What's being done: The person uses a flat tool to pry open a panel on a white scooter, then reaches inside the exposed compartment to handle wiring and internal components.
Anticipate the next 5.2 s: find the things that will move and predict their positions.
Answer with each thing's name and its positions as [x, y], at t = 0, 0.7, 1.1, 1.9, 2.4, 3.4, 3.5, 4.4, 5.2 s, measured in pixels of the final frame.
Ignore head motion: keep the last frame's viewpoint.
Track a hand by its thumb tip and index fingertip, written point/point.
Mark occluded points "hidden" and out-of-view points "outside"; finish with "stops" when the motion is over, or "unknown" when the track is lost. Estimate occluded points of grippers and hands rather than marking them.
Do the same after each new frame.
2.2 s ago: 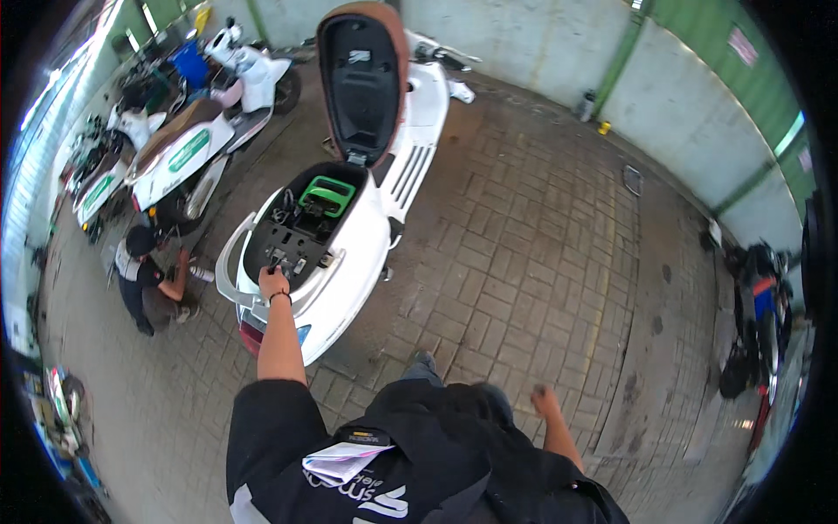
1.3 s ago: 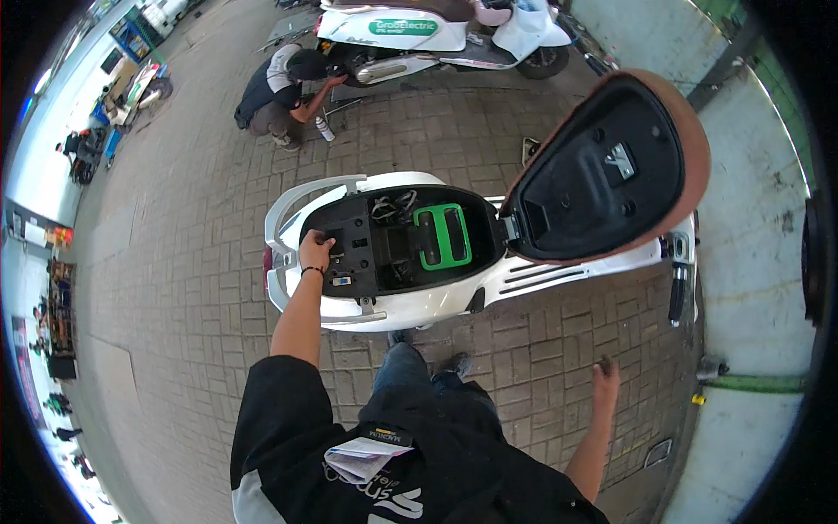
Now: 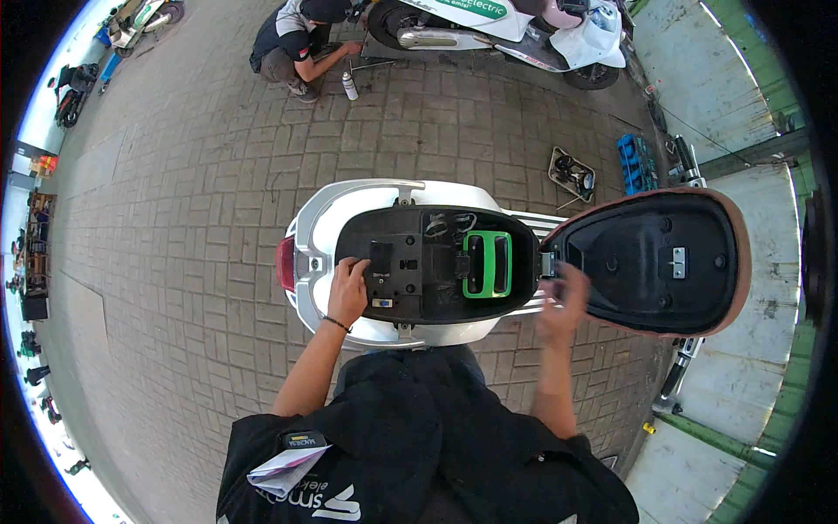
metal T-handle socket wrench: hidden hidden hidden hidden hidden [633, 214] [633, 214] [633, 214] [663, 205]
left hand: [362, 280]/[367, 258] [345, 311]/[345, 291] [317, 309]/[312, 293] [470, 367]/[471, 358] [518, 384]/[514, 375] [597, 341]/[590, 337] [603, 333]/[595, 330] [653, 344]/[649, 350] [683, 330]/[682, 332]
right hand: [546, 284]/[561, 269] [693, 326]/[708, 334] [688, 328]/[703, 351] [467, 491]/[466, 490] [532, 483]/[533, 482] [647, 383]/[646, 380] [658, 365]/[658, 360] [637, 236]/[635, 231] [661, 204]/[657, 198]

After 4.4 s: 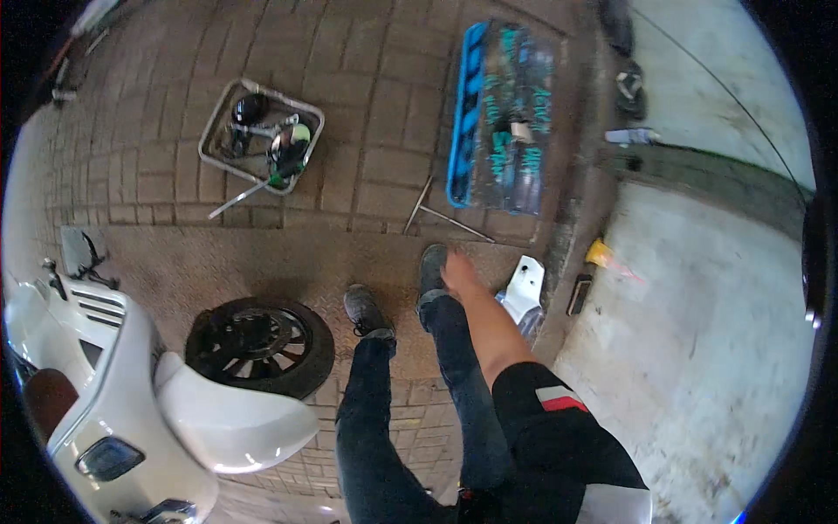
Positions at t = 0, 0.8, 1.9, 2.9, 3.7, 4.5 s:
metal T-handle socket wrench: [443, 217] [459, 263] outside hidden hidden hidden
small screwdriver: hidden hidden [262, 265] [75, 262] hidden hidden
left hand: [340, 501]/[340, 500] [401, 523]/[404, 520] [247, 237]/[262, 250] [66, 257]/[79, 245] unknown
right hand: [443, 268]/[448, 252] [437, 268]/[442, 234] unknown

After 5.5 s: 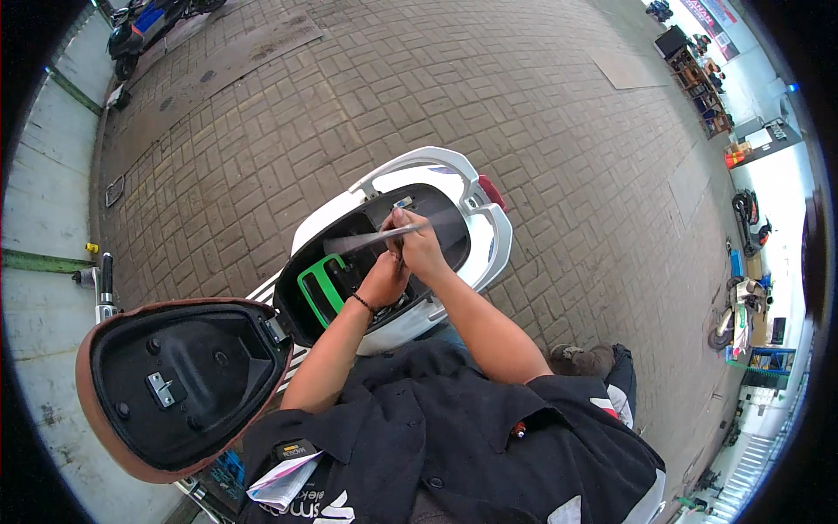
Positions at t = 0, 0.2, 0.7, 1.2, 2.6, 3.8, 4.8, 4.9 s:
metal T-handle socket wrench: [390, 236] [407, 240] [400, 238] [385, 179] [389, 197] [370, 182] [387, 181] [382, 179]
left hand: [409, 262]/[412, 250] [412, 258]/[408, 251] [412, 257]/[415, 238] [392, 213]/[389, 204] [391, 217]/[395, 204] [400, 216]/[391, 189] [390, 210]/[391, 194] [391, 209]/[392, 194]
right hand: [397, 209]/[385, 234] [405, 209]/[392, 233] [401, 207]/[388, 231] [380, 174]/[366, 159] [362, 184]/[368, 182] [350, 180]/[359, 177] stops

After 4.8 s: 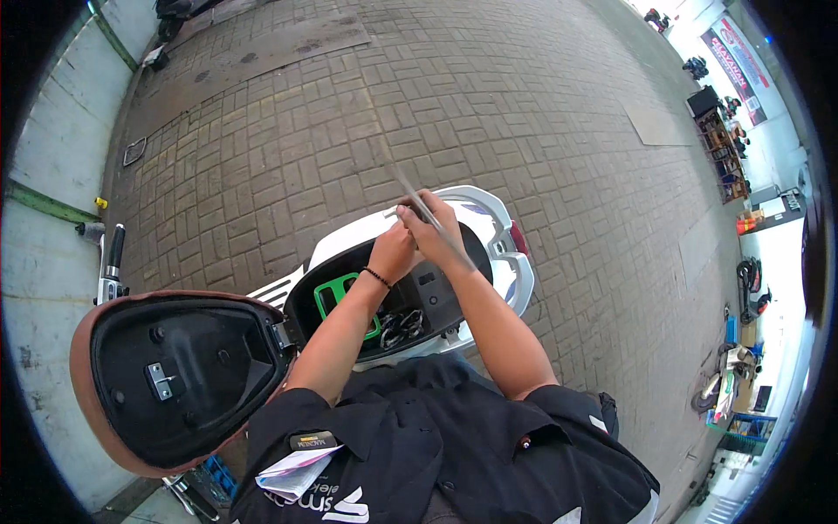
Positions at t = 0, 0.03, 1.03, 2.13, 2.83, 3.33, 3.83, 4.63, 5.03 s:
metal T-handle socket wrench: [424, 216] [420, 214] [402, 226] [406, 215] [406, 213] [403, 208] [418, 223] [441, 258] [438, 262]
left hand: [420, 244]/[423, 228] [421, 243]/[425, 229] [406, 252]/[410, 234] [409, 244]/[401, 227] [418, 243]/[420, 224] [420, 244]/[419, 224] [416, 251]/[417, 234] [440, 292]/[439, 281] [443, 300]/[430, 269]
right hand: [397, 208]/[403, 207] [396, 209]/[402, 208] [392, 229]/[396, 224] [400, 227]/[401, 220] [401, 227]/[404, 221] [400, 224]/[403, 219] [414, 229]/[410, 227] [438, 273]/[432, 270] [435, 281]/[431, 277]

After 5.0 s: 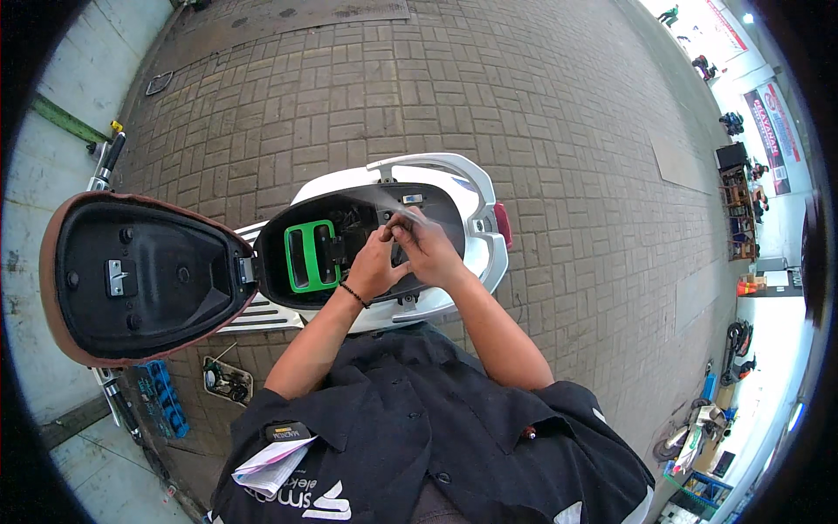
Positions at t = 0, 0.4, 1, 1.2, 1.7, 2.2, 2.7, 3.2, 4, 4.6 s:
metal T-handle socket wrench: [407, 217] [401, 211] [328, 266] [288, 270] [297, 251] [244, 259] [261, 242] [252, 246] stops
small screwdriver: hidden hidden hidden hidden [267, 344] [260, 318] hidden hidden hidden hidden
left hand: [407, 263]/[401, 227] [404, 256]/[403, 247] [315, 272]/[310, 259] [287, 283]/[269, 268] [270, 348]/[266, 339] [269, 327]/[266, 316] [279, 249]/[276, 235] [272, 252]/[269, 238] [270, 253]/[269, 239] [271, 253]/[267, 233]
right hand: [395, 231]/[392, 226] [392, 230]/[388, 231] [321, 258]/[328, 279] [291, 260]/[292, 287] [285, 238]/[286, 260] [257, 263]/[248, 257] [246, 245]/[250, 219] [241, 245]/[244, 239] [245, 232]/[268, 208] [242, 240]/[242, 225]

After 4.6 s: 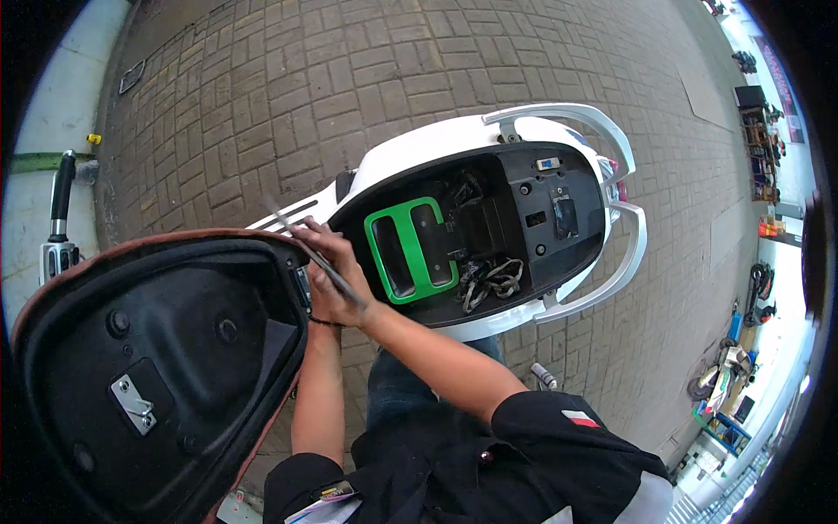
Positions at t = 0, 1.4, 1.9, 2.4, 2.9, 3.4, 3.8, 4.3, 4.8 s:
metal T-handle socket wrench: [316, 257] [306, 262] [290, 258] [326, 253] [333, 242] [350, 366] [346, 363] [347, 366] [349, 370]
left hand: [342, 255]/[330, 228] [337, 257]/[325, 233] [341, 255]/[326, 234] [350, 252]/[343, 227] [352, 247]/[344, 234] [384, 362]/[377, 331] [366, 326]/[360, 307] [366, 331]/[357, 311] [369, 337]/[358, 316]
right hand: [314, 266]/[306, 238] [295, 314]/[269, 306] [294, 278]/[274, 267] [299, 252]/[309, 241] [308, 247]/[311, 233] [340, 391]/[344, 365] [337, 385]/[339, 358] [338, 379]/[343, 361] [342, 386]/[345, 366]

